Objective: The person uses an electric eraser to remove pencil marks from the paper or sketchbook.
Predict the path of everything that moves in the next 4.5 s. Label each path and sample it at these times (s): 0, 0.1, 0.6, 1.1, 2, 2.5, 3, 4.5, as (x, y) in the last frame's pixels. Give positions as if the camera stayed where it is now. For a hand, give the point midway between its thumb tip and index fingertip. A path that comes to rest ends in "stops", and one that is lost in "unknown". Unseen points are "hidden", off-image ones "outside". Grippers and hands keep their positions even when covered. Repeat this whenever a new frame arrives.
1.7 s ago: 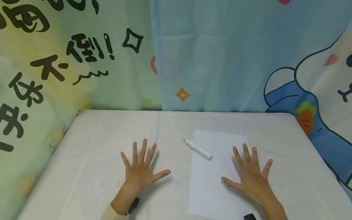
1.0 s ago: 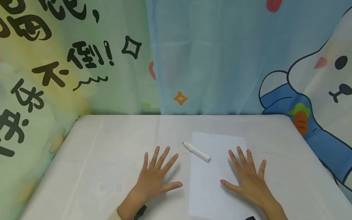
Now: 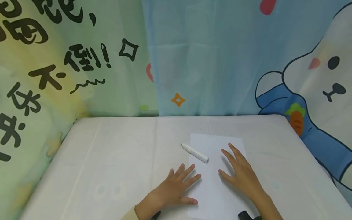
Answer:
white electric eraser: (195, 153) (195, 153) (195, 153) (195, 153) (195, 152) (196, 151) (199, 151) (215, 143)
left hand: (208, 183) (211, 188) (209, 198) stops
right hand: (229, 157) (228, 157) (220, 152) (209, 148) (208, 151) (207, 149) (209, 148) (223, 139)

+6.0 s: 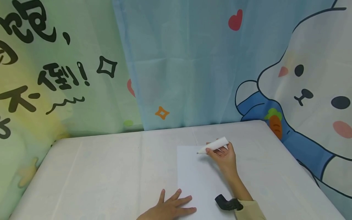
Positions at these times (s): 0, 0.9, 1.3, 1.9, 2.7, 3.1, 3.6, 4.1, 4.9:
white electric eraser: (213, 145) (222, 143) (228, 143) (232, 143) (234, 149) stops
right hand: (221, 143) (228, 141) (233, 140) (237, 141) (239, 146) (240, 148) stops

